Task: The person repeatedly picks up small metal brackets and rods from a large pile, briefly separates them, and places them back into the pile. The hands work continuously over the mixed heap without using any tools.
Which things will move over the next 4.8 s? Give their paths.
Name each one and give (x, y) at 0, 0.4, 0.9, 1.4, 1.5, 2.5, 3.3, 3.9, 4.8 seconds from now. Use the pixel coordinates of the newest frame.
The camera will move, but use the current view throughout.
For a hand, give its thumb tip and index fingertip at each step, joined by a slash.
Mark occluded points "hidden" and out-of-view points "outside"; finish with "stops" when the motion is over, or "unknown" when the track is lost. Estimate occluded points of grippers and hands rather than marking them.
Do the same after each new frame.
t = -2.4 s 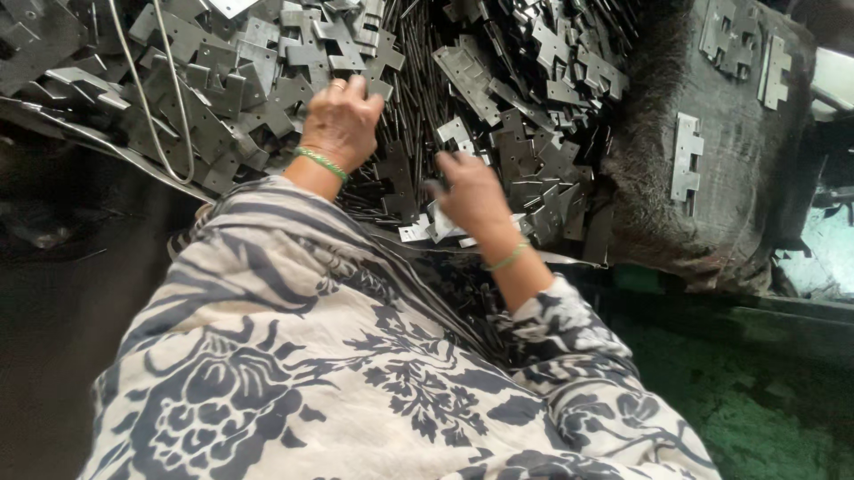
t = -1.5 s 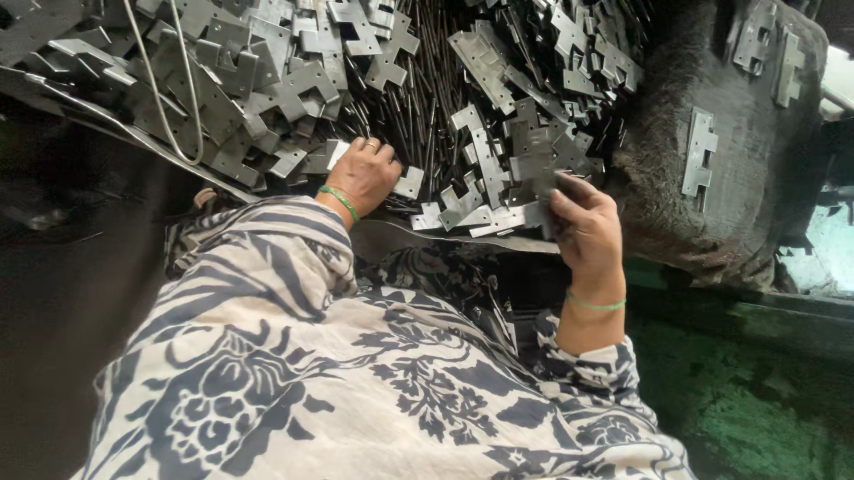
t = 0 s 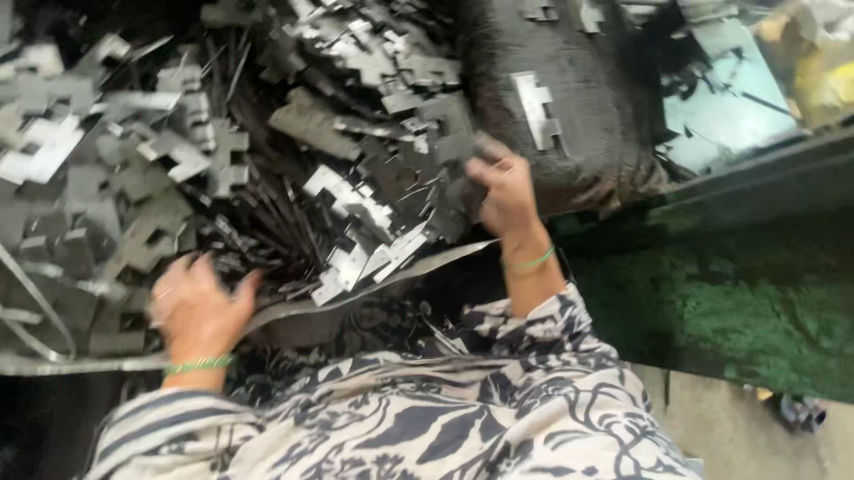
notched steel hinge leaf: (456, 163) (577, 115) (572, 138) stops
notched steel hinge leaf: (456, 167) (580, 118) (575, 138) stops
notched steel hinge leaf: hidden (207, 264) (197, 270) (204, 270) (208, 270) (91, 271) (265, 221) (251, 258) (543, 121)
notched steel hinge leaf: hidden hidden (370, 210) (362, 200) (360, 200) (434, 188) (447, 199) (360, 211) (546, 123)
notched steel hinge leaf: hidden hidden hidden hidden hidden (173, 302) (173, 302) (173, 302) (219, 264)
left hand: (257, 279)/(207, 260) (237, 273)/(194, 270) (241, 283)/(203, 262) (236, 283)/(219, 261) (254, 277)/(225, 255) (81, 226)/(100, 203) (293, 239)/(272, 205) (313, 254)/(298, 214) (246, 265)/(244, 256)
right hand: (473, 169)/(469, 141) (577, 135)/(570, 123) (418, 217)/(413, 192) (373, 219)/(377, 205) (374, 211)/(371, 193) (476, 179)/(470, 191) (468, 209)/(466, 186) (379, 225)/(376, 184) (544, 146)/(545, 110)

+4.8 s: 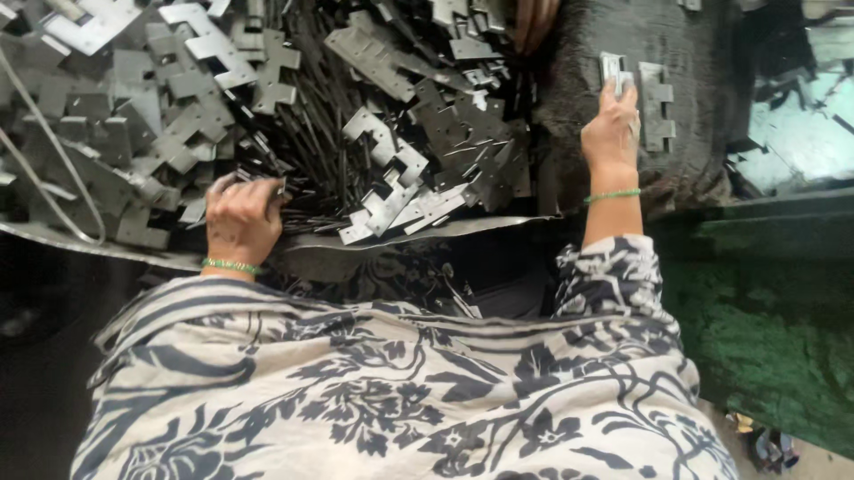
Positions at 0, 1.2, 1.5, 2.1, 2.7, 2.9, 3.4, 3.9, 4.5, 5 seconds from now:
notched steel hinge leaf: (615, 80) (647, 106) (647, 106) (647, 106) (647, 106) (647, 106) (647, 106) (647, 106) (647, 106) hidden
notched steel hinge leaf: (618, 83) (650, 107) (650, 107) (650, 107) (650, 107) (650, 107) (650, 107) (650, 107) (650, 107) hidden
notched steel hinge leaf: (251, 191) (300, 195) (299, 200) (302, 206) (295, 208) (299, 207) (302, 206) (307, 160) (368, 193) (520, 105)
notched steel hinge leaf: hidden (469, 156) (462, 158) (444, 176) (446, 184) (445, 184) (437, 192) (441, 195) (381, 193) (521, 110)
left hand: (277, 197)/(276, 186) (315, 199)/(324, 179) (316, 207)/(325, 188) (313, 211)/(326, 199) (311, 208)/(318, 197) (311, 207)/(320, 194) (312, 212)/(324, 195) (313, 172)/(315, 163) (350, 165)/(395, 171) (356, 132)/(322, 97)
right hand: (607, 111)/(617, 69) (477, 159)/(488, 139) (471, 179)/(477, 155) (449, 197)/(453, 170) (455, 202)/(459, 174) (454, 202)/(456, 175) (447, 211)/(449, 184) (445, 216)/(443, 185) (398, 225)/(392, 182) (528, 137)/(539, 100)

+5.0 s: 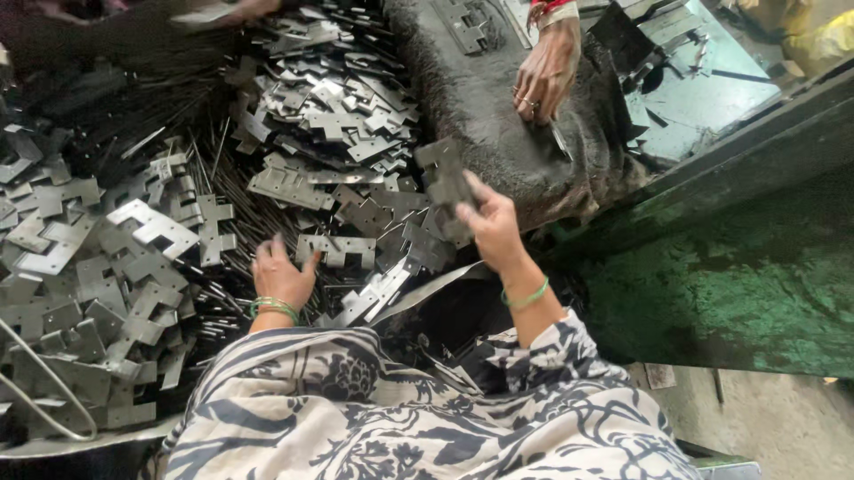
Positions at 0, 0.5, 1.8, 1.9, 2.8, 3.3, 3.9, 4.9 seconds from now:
notched steel hinge leaf: (447, 184) (525, 142) (525, 142) (525, 142) (525, 142) (525, 142) (525, 142) hidden
notched steel hinge leaf: (450, 187) (528, 142) (528, 142) (528, 142) (528, 142) (528, 142) (528, 142) hidden
shiny steel hinge leaf: (336, 251) (345, 249) (318, 260) (323, 253) (276, 325) (508, 132) (512, 140) (512, 140)
notched steel hinge leaf: hidden hidden (393, 246) (402, 245) (289, 336) (510, 134) (516, 140) (516, 140)
notched steel hinge leaf: hidden hidden hidden hidden hidden (182, 282) (189, 295) (259, 330)
left hand: (318, 248)/(282, 228) (328, 255)/(299, 239) (334, 279)/(300, 235) (329, 279)/(298, 234) (302, 297)/(323, 284) (206, 290)/(169, 277) (183, 294)/(199, 289) (280, 313)/(283, 311)
right hand: (459, 209)/(459, 176) (482, 179)/(482, 148) (428, 250)/(422, 229) (433, 248)/(432, 228) (336, 325)/(317, 291) (506, 145)/(504, 114) (497, 149)/(493, 130) (389, 254)/(378, 243)

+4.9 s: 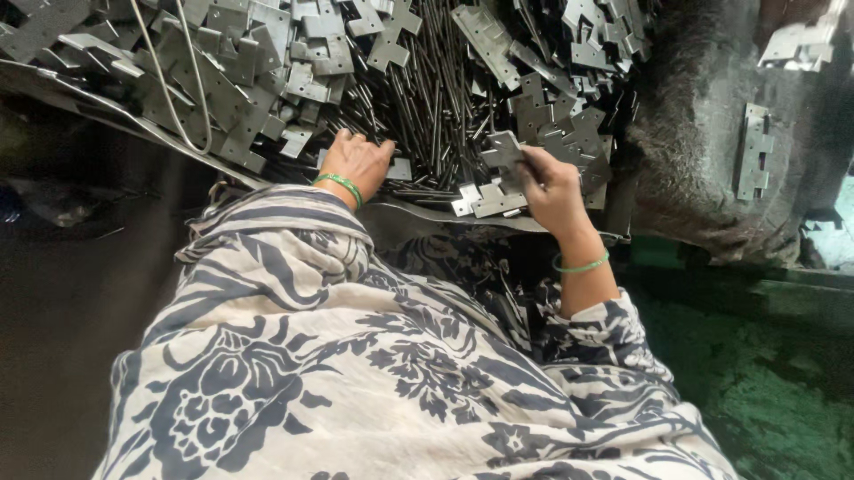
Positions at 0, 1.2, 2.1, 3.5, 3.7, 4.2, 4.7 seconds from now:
notched steel hinge leaf: (371, 164) (530, 151) (725, 143) stops
notched steel hinge leaf: (507, 157) (535, 157) (728, 145) stops
notched steel hinge leaf: hidden hidden (368, 97) (408, 166) (405, 141) (828, 118) (769, 155)
shiny steel hinge leaf: (486, 203) (486, 203) (475, 206) (456, 145) (422, 167) (830, 122) (771, 157)
notched steel hinge leaf: hidden hidden hidden hidden hidden (316, 32) (348, 72)
left hand: (376, 160)/(378, 159) (394, 113)/(366, 77) (382, 99)/(376, 91) (409, 123)/(429, 130) (440, 131)/(444, 129) (349, 80)/(313, 46) (379, 99)/(369, 93)
right hand: (519, 168)/(516, 151) (562, 159)/(562, 126) (500, 214)/(459, 190) (467, 149)/(467, 101) (442, 175)/(426, 119) (778, 154)/(831, 114) (602, 161)/(598, 134)

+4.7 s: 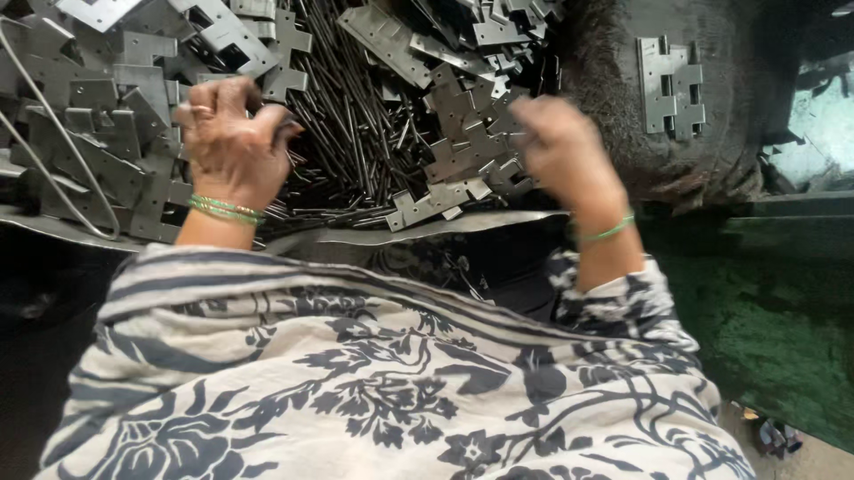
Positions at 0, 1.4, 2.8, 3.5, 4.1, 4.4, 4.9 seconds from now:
notched steel hinge leaf: (240, 117) (322, 153) (655, 72) (655, 72) hidden hidden hidden
notched steel hinge leaf: hidden (446, 169) (657, 75) (657, 75) hidden hidden hidden
notched steel hinge leaf: hidden hidden (244, 123) (340, 163) (316, 160) (345, 171) (663, 35)
notched steel hinge leaf: hidden hidden (446, 189) (434, 171) (460, 129) (351, 173) (667, 36)
left hand: (289, 131)/(278, 128) (330, 123)/(346, 128) (256, 139)/(234, 115) (354, 171)/(362, 167) (311, 144)/(323, 130) (319, 130)/(358, 130) (276, 70)/(276, 49)
right hand: (530, 137)/(518, 112) (468, 163)/(457, 149) (552, 115)/(546, 83) (446, 191)/(433, 171) (443, 136)/(444, 105) (362, 184)/(335, 145) (657, 74)/(686, 27)

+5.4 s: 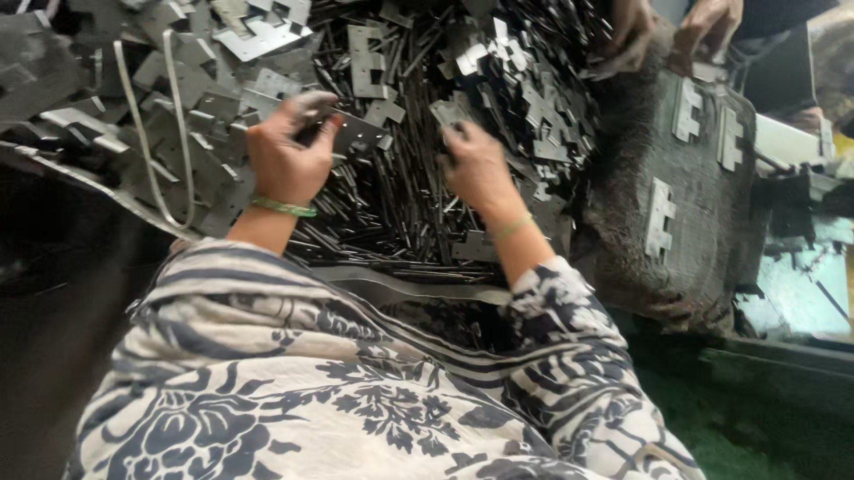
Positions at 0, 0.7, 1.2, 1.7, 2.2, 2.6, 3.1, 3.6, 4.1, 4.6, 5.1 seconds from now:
shiny steel hinge leaf: (327, 123) (340, 115) (377, 107) (400, 227) (740, 215) (691, 238) (691, 238) (691, 238) hidden hidden hidden
notched steel hinge leaf: hidden hidden (542, 209) (415, 250) (740, 218) (693, 240) (693, 240) (693, 240) hidden hidden hidden
notched steel hinge leaf: hidden hidden hidden hidden (317, 136) (345, 166) (352, 164) (380, 213) (405, 225) (574, 195) (678, 227)
notched steel hinge leaf: hidden hidden hidden hidden (504, 254) (504, 254) (482, 246) (523, 239) (485, 213) (577, 198) (681, 230)
left hand: (335, 122)/(325, 104) (329, 131)/(354, 107) (384, 120)/(387, 110) (417, 206)/(431, 213) (334, 176)/(319, 150) (365, 191)/(369, 179) (371, 189)/(378, 133) (388, 224)/(392, 218) (406, 199)/(425, 191) (367, 158)/(322, 117) (337, 176)/(313, 125)
right hand: (443, 160)/(444, 131) (415, 179)/(408, 151) (544, 238)/(551, 209) (424, 261)/(412, 230) (712, 250)/(740, 224) (561, 234)/(562, 213) (490, 247)/(480, 231) (547, 241)/(555, 227) (483, 236)/(490, 203) (579, 231)/(580, 205) (642, 218)/(672, 200)

